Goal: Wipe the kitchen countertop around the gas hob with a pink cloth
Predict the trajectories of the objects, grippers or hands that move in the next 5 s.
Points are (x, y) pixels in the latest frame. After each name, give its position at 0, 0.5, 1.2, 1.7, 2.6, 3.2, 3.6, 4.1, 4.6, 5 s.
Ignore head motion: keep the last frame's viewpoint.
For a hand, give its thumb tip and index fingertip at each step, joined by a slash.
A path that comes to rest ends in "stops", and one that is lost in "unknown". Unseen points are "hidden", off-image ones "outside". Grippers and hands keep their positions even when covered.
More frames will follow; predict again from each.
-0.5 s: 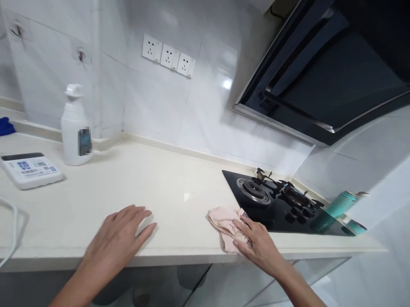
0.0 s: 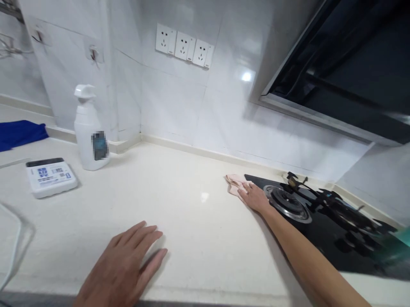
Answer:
pink cloth: (239, 196) (230, 169) (168, 191) (193, 202) (244, 224) (186, 264) (298, 263) (159, 242) (183, 254) (207, 204)
left hand: (160, 252)/(165, 238) (159, 248)/(164, 237) (155, 241)/(156, 225) (161, 240)/(159, 226) (163, 239)/(162, 223) (154, 236)/(158, 218) (163, 241)/(164, 222) (149, 236)/(154, 217) outside/(210, 242) (229, 220)/(223, 196)

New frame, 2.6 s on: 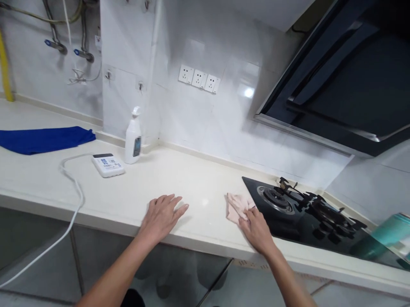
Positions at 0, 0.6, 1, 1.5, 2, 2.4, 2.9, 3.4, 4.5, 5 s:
pink cloth: (238, 207) (199, 221) (276, 234) (182, 207) (196, 216) (211, 193) (207, 169) (166, 159) (126, 210) (162, 174)
left hand: (184, 206)/(181, 199) (178, 203)/(177, 197) (184, 206)/(182, 199) (177, 201)/(177, 193) (222, 245)/(214, 213) (227, 202)/(223, 188) (216, 173)/(212, 166) (177, 160)/(170, 155) (141, 214)/(137, 197) (180, 174)/(168, 167)
right hand: (241, 218)/(241, 212) (209, 236)/(208, 226) (277, 246)/(279, 247) (183, 211)/(187, 196) (239, 203)/(236, 201) unknown

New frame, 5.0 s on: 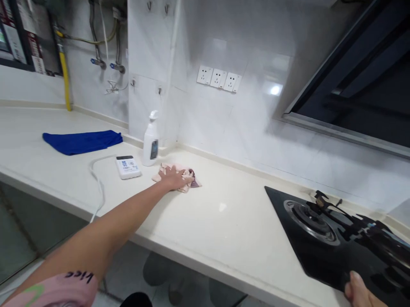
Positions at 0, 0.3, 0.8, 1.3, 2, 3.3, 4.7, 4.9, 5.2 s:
pink cloth: (177, 177) (198, 170) (264, 198) (305, 270) hidden (256, 198) hidden (251, 209) (172, 220)
left hand: (194, 179)/(184, 170) (213, 173)/(204, 165) (281, 209)/(271, 196) outside/(324, 283) unknown

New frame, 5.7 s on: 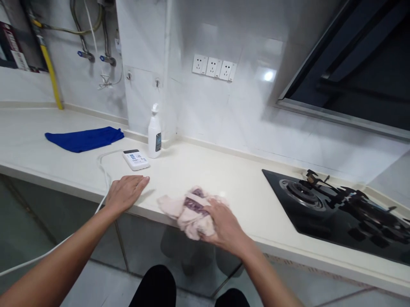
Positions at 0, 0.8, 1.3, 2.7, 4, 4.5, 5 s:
pink cloth: (192, 211) (228, 225) (198, 253) (207, 217) (363, 258) (254, 229) (241, 177)
right hand: (201, 237)/(200, 210) (230, 245)/(228, 227) (204, 254)/(209, 232) (214, 224)/(210, 213) (362, 254)/(360, 254) (256, 231)/(252, 215) (233, 174)/(234, 172)

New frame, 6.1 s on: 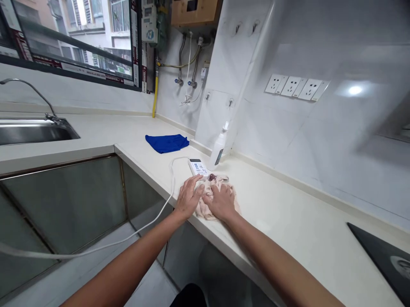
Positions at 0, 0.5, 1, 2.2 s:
pink cloth: (215, 196) (209, 207) (309, 295) (243, 194)
left hand: (203, 185)/(204, 177) (205, 181)/(207, 182) (211, 195)/(207, 192) (209, 194)/(206, 191)
right hand: (202, 194)/(210, 186) (193, 222)/(197, 203) outside/(305, 300) (242, 198)/(242, 187)

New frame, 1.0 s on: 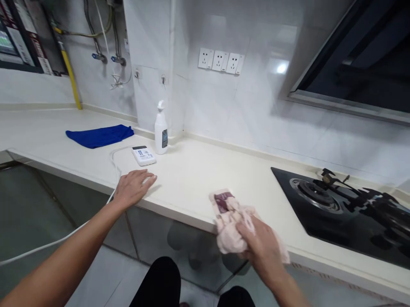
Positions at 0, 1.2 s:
pink cloth: (238, 224) (191, 171)
right hand: (243, 245)/(235, 228) (189, 174)/(190, 165)

